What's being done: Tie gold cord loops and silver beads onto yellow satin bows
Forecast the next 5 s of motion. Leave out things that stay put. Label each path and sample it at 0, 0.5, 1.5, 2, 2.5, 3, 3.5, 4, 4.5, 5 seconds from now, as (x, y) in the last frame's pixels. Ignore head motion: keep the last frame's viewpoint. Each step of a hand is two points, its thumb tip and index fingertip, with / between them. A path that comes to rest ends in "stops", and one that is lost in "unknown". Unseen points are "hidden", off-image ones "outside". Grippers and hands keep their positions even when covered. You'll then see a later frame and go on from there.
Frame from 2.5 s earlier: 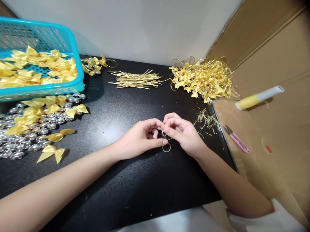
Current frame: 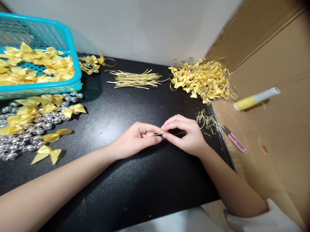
left hand: (164, 139)/(166, 139) (165, 133)/(161, 139) stops
right hand: (162, 134)/(162, 134) (167, 131)/(167, 134) (167, 132)/(166, 126) (169, 134)/(168, 124) (162, 134)/(163, 129) (166, 131)/(168, 123) (166, 134)/(166, 122) (167, 131)/(169, 121) (169, 129)/(171, 119) (165, 135)/(169, 122)

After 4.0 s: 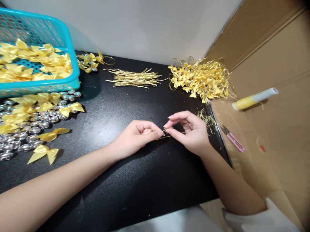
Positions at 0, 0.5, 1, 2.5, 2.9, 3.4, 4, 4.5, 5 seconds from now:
left hand: (164, 133)/(160, 140) (164, 134)/(160, 140) (164, 132)/(159, 140) (162, 133)/(159, 139) (163, 134)/(159, 141) (162, 135)/(156, 143) (162, 133)/(156, 141) (158, 139)/(154, 146) (167, 119)/(164, 129)
right hand: (167, 130)/(169, 121) (169, 128)/(170, 118) (165, 134)/(168, 121) (171, 129)/(169, 122) (173, 127)/(172, 120) (175, 125)/(176, 117) (175, 124)/(176, 113) (170, 130)/(171, 133) (172, 125)/(173, 129)

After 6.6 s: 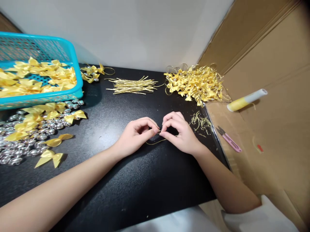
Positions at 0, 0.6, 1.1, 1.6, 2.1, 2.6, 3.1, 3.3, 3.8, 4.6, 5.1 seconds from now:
gold cord: (159, 140) (160, 139) (158, 142) (157, 141) (155, 140) (155, 148) (159, 146) (161, 143) (164, 139) stops
left hand: (159, 130)/(157, 134) (158, 128)/(156, 134) (155, 127)/(154, 132) (159, 132)/(156, 137) (158, 139)/(155, 144) (155, 158)/(153, 161) (157, 152)/(157, 157) (160, 150)/(157, 155) stops
right hand: (160, 132)/(163, 134) (164, 128)/(164, 130) (160, 131)/(154, 128) (163, 130)/(154, 129) (160, 133)/(154, 136) (152, 154)/(155, 150) (156, 148)/(161, 148) (159, 144)/(164, 145) (164, 136)/(169, 137) (163, 151)/(164, 137) (167, 137)/(171, 131)

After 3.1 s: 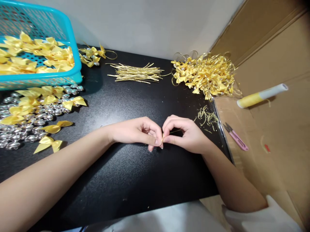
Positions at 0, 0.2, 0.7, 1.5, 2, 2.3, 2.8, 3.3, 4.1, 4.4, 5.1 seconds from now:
gold cord: (163, 139) (165, 137) (169, 132) (169, 133) (169, 133) (169, 132) (162, 137) (163, 135) (168, 133) (167, 133) (180, 129)
left hand: (161, 145)/(161, 151) (164, 144)/(160, 149) (165, 141)/(162, 147) (165, 142)/(160, 146) (165, 142)/(160, 147) (166, 145)/(160, 150) (169, 132)/(164, 140) (168, 132)/(163, 138) (162, 136)/(161, 138) (162, 135)/(161, 137) (168, 135)/(166, 136)
right hand: (160, 142)/(165, 141) (164, 137)/(168, 139) (170, 129)/(174, 130) (167, 145)/(170, 130) (173, 130)/(177, 124) (174, 130)/(177, 127) (168, 130)/(168, 130) (166, 130)/(163, 127) (177, 121)/(176, 123) (170, 127)/(170, 129) (230, 136)/(232, 135)

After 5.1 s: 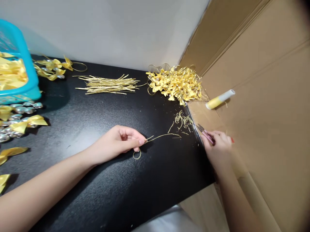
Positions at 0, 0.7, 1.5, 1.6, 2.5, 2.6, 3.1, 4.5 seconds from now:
gold cord: (157, 137) (142, 143) (143, 143) (143, 143) (152, 139) (152, 139) (133, 154) (132, 150)
pink thread snips: (206, 134) (154, 137) (153, 138) (153, 138) (209, 134) (208, 134) (209, 140) (209, 140)
left hand: (146, 144)/(145, 146) (143, 136)/(141, 142) (144, 138)/(140, 144) (144, 138)/(141, 144) (144, 139)/(142, 144) (144, 140)/(142, 145) (147, 146)/(136, 152) (65, 169)/(67, 177)
right hand: (203, 135)/(205, 134) (160, 136)/(151, 143) (157, 138)/(150, 144) (157, 138)/(150, 144) (208, 136)/(208, 131) (208, 136)/(208, 130) (135, 134)/(134, 135) (173, 134)/(177, 139)

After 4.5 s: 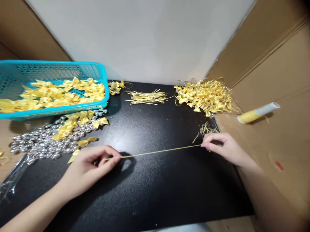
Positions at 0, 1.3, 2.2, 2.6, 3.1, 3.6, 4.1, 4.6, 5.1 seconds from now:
gold cord: (161, 151) (175, 154) (159, 175) (172, 176) (174, 174) (177, 174) (190, 152) (174, 169) (174, 168)
yellow satin bow: (100, 122) (100, 122) (155, 155) (183, 175) (183, 175) (183, 175) (183, 176) (166, 135) (168, 138)
left hand: (117, 156)/(117, 163) (139, 222)/(149, 206) (148, 150)/(150, 143) (169, 136)/(168, 137) (168, 134)/(168, 136) (173, 139)/(173, 137) (183, 172)/(180, 173) (167, 139)/(161, 134) (168, 139)/(167, 139)
right hand: (200, 143)/(203, 149) (194, 100)/(196, 106) (166, 143)/(171, 142) (167, 144)/(170, 142) (198, 126)/(196, 122) (174, 141)/(173, 141) (213, 115)/(212, 119) (178, 133)/(179, 138) (170, 135)/(169, 136)

